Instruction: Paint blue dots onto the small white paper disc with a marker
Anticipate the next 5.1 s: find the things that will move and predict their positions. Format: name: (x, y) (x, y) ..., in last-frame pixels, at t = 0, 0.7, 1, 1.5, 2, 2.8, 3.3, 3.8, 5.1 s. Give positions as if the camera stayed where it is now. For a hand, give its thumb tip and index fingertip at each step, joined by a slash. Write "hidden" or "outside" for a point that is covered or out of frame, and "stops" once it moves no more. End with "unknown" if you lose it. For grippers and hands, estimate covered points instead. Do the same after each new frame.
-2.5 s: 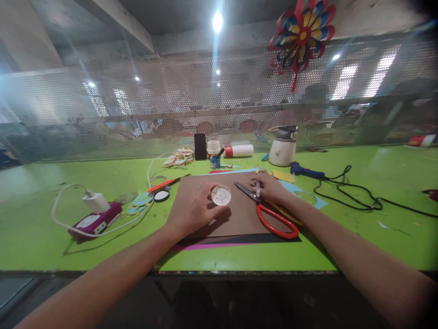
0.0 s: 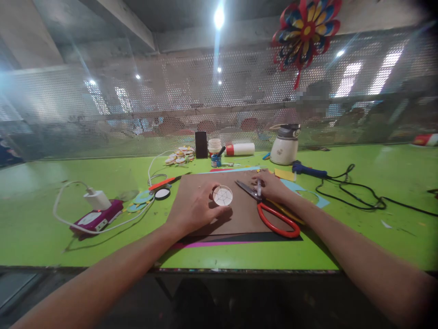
small white paper disc: (222, 196) (223, 197) (223, 197) (223, 197) (223, 200) (224, 209) stops
translucent white pen: (259, 187) (259, 187) (259, 187) (259, 188) (259, 187) (260, 187) (261, 187) (262, 186) (263, 177)
left hand: (227, 207)/(222, 188) (228, 208)/(221, 191) (228, 208)/(221, 191) (228, 209)/(220, 192) (230, 213)/(219, 195) (224, 223)/(229, 190) (228, 223)/(229, 190) (229, 224)/(229, 190) (231, 223)/(229, 195)
right hand: (252, 185)/(252, 180) (253, 186)/(252, 180) (254, 187)/(252, 179) (253, 186)/(252, 180) (254, 186)/(251, 180) (255, 187)/(251, 181) (255, 187)/(251, 180) (255, 187)/(252, 180) (242, 180)/(243, 188)

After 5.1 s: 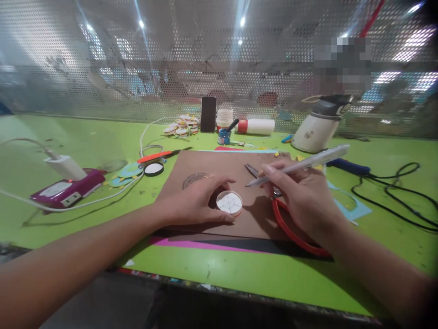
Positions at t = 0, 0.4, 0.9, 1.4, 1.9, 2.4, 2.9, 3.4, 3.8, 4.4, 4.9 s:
translucent white pen: (298, 166) (285, 174) (274, 179) (270, 180) (270, 180) (271, 179) (276, 177) stops
clear plastic protractor: (194, 180) (194, 180) (194, 180) (194, 180) (194, 180) (194, 180) (194, 180) (194, 180) (196, 182) (212, 186) (219, 189)
left hand: (236, 222)/(236, 183) (237, 223)/(235, 189) (235, 219)/(233, 193) (234, 219)/(234, 191) (235, 220)/(234, 190) (235, 219)/(234, 189) (204, 160)/(203, 149) (194, 195)/(203, 166) (198, 198)/(202, 173) (199, 191)/(201, 180) (211, 194)/(212, 182)
right hand: (262, 167)/(261, 178) (254, 175)/(253, 188) (242, 182)/(249, 192) (240, 184)/(246, 194) (239, 186)/(245, 193) (241, 185)/(248, 196) (243, 180)/(249, 190) (247, 178)/(251, 186) (244, 183)/(249, 192) stops

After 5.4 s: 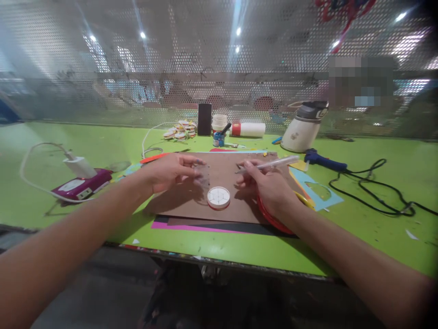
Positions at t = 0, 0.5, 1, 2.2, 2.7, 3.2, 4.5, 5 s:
translucent white pen: (268, 165) (260, 179) (254, 186) (254, 186) (256, 186) (268, 167) (254, 177) (246, 197)
clear plastic protractor: (202, 177) (215, 190) (216, 199) (214, 197) stops
left hand: (203, 175)/(206, 166) (218, 190)/(221, 180) (215, 195)/(218, 179) (224, 216)/(224, 187) (222, 214)/(222, 188) (222, 214)/(221, 188) (219, 215)/(222, 181) (219, 214)/(224, 182)
right hand: (241, 164)/(239, 166) (234, 176)/(232, 178) (230, 183)/(229, 181) (231, 183)/(227, 181) (234, 181)/(228, 179) (238, 164)/(234, 175) (230, 177)/(231, 191) (225, 203)/(225, 189)

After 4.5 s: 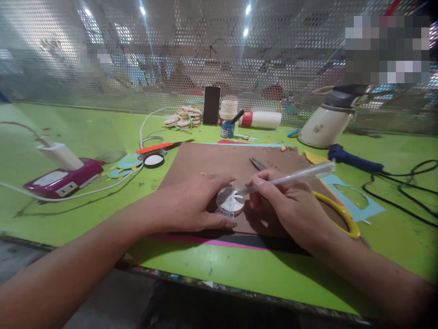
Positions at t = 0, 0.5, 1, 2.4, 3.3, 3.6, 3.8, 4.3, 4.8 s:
translucent white pen: (286, 179) (270, 204) (264, 204) (270, 197) (284, 175) (284, 175) (281, 175) (278, 175) (276, 177)
left hand: (235, 225)/(236, 180) (235, 225)/(239, 182) (236, 225)/(239, 183) (237, 225)/(236, 184) (235, 226)/(234, 186) (235, 225)/(234, 189) (236, 225)/(234, 187) (234, 226)/(235, 193) (235, 225)/(235, 187)
right hand: (251, 177)/(251, 196) (242, 209)/(241, 190) (239, 212)/(241, 196) (246, 198)/(240, 182) (252, 175)/(256, 196) (250, 182)/(252, 192) (249, 182)/(252, 197) (246, 182)/(251, 201) (245, 184)/(249, 199)

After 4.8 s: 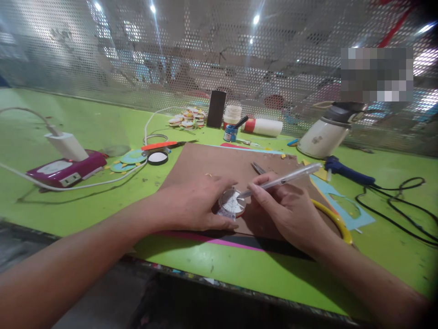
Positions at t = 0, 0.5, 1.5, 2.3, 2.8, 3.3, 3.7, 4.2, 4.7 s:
left hand: (236, 225)/(237, 189) (236, 226)/(238, 189) (236, 225)/(237, 190) (237, 227)/(235, 195) stops

